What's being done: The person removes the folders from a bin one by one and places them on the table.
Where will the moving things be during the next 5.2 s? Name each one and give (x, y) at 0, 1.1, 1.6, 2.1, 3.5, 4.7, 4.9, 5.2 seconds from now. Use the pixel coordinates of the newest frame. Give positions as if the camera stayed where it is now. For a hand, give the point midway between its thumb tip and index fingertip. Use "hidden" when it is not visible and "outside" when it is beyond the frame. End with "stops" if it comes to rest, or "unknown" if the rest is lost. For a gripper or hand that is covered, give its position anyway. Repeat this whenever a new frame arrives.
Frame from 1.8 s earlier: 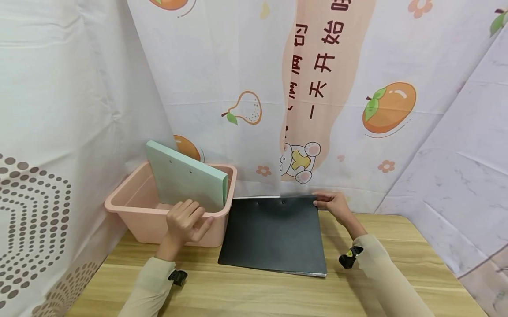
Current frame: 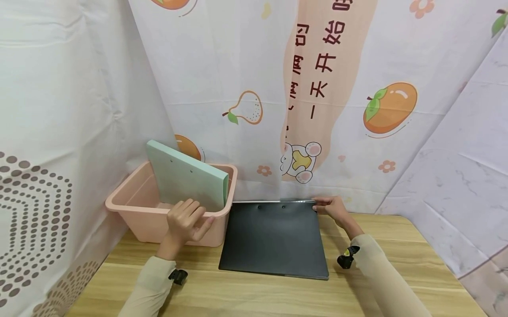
right hand: (313, 205) (312, 211) (311, 212) stops

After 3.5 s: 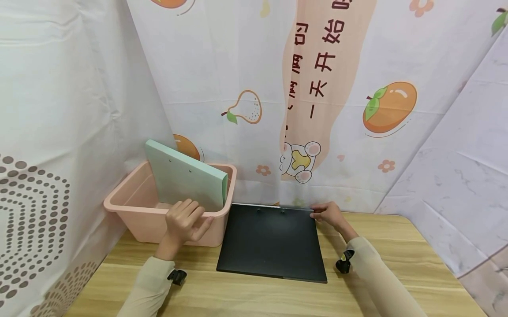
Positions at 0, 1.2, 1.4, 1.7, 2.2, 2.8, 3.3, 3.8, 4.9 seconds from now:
right hand: (310, 213) (309, 213) (309, 214) (309, 215) (308, 213) (306, 211) (307, 212) (306, 211) (297, 192)

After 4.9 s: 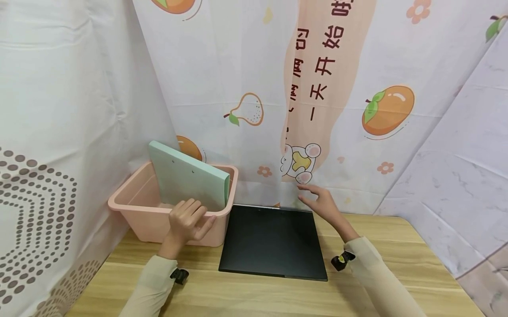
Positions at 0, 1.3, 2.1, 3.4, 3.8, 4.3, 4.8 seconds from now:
right hand: (298, 193) (278, 171) (250, 170) (220, 178) (218, 178) (222, 176) (221, 175)

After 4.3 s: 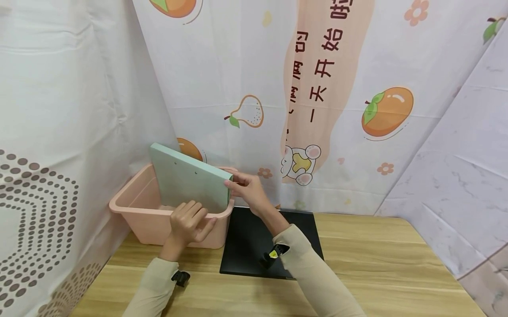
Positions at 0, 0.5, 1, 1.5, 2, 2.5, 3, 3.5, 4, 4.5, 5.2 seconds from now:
mint green folder: (191, 184) (191, 184) (190, 184) (191, 184) (191, 185) (191, 184) (192, 183) (193, 181) (194, 176) (194, 167) (196, 163)
right hand: (222, 178) (221, 176) (221, 175) (221, 177) (220, 180) (220, 178) (222, 177) (224, 176) (227, 171) (234, 164) (240, 162)

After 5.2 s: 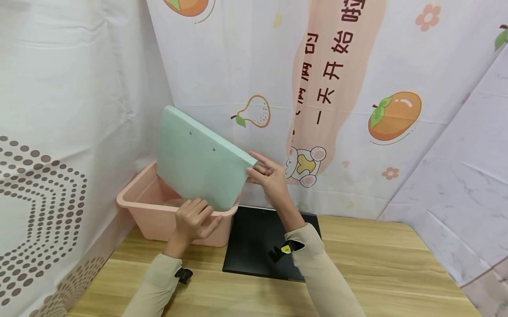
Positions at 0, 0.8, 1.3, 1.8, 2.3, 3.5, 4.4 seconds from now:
mint green folder: (202, 161) (190, 158) (190, 158) (191, 157) (191, 157) (205, 148) (216, 140)
right hand: (246, 161) (247, 163) (246, 161) (248, 158) (248, 158) (260, 150) (272, 145)

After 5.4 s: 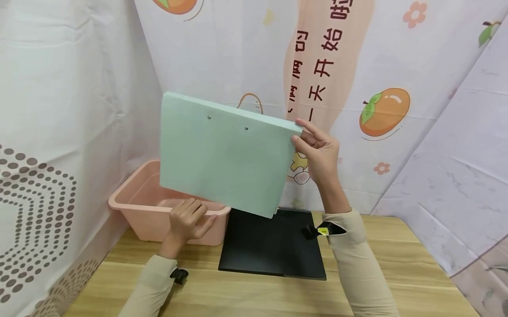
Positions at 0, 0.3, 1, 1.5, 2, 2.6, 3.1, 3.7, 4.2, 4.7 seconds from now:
mint green folder: (226, 157) (232, 160) (228, 160) (229, 160) (235, 161) (256, 162) (274, 166) (296, 169) (312, 180) (324, 197)
right hand: (294, 129) (294, 132) (291, 134) (295, 134) (301, 134) (323, 139) (342, 145) (365, 150) (381, 161) (387, 169)

